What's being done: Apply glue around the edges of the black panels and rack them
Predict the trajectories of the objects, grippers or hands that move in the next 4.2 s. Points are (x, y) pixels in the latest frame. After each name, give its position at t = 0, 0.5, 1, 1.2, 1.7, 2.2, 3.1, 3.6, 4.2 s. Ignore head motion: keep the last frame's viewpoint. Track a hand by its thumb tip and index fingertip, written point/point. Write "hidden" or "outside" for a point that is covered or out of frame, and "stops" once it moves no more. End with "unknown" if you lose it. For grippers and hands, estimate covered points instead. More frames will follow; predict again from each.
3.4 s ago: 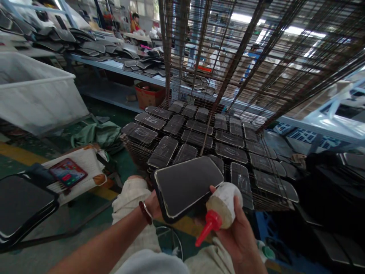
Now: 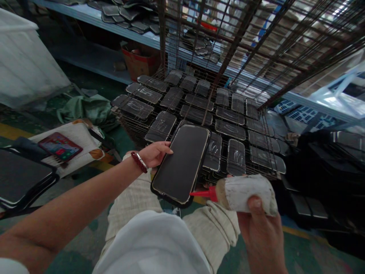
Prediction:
black rounded panel: (181, 164) (180, 156) (181, 155) (185, 163) (190, 176) (189, 175) (184, 155) (214, 137) (216, 136)
white glue bottle with red nozzle: (243, 194) (244, 196) (230, 198) (230, 184) (223, 176) (231, 179) (267, 168) (267, 194) (252, 181)
left hand: (172, 155)/(182, 146) (169, 152)/(174, 144) (170, 153)/(171, 146) (176, 159)/(178, 151) (183, 166)/(189, 158) (183, 163)/(189, 154) (178, 148)/(179, 142) (208, 133)/(207, 128) (208, 132)/(208, 131)
right hand: (253, 194)/(255, 177) (254, 198)/(246, 190) (236, 200)/(243, 190) (242, 183)/(235, 176) (230, 176)/(232, 164) (241, 176)/(239, 162) (282, 167)/(268, 163) (276, 194)/(266, 191) (260, 179)/(252, 179)

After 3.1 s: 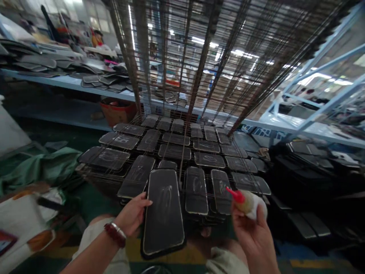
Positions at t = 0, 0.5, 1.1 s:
black rounded panel: (164, 212) (194, 176) (196, 174)
white glue bottle with red nozzle: (249, 205) (264, 233) (244, 220)
left hand: (155, 204)/(156, 194) (188, 172)/(186, 167) (187, 172)/(188, 171)
right hand: (259, 203)/(248, 197) (271, 231)/(262, 229) (250, 216)/(244, 216)

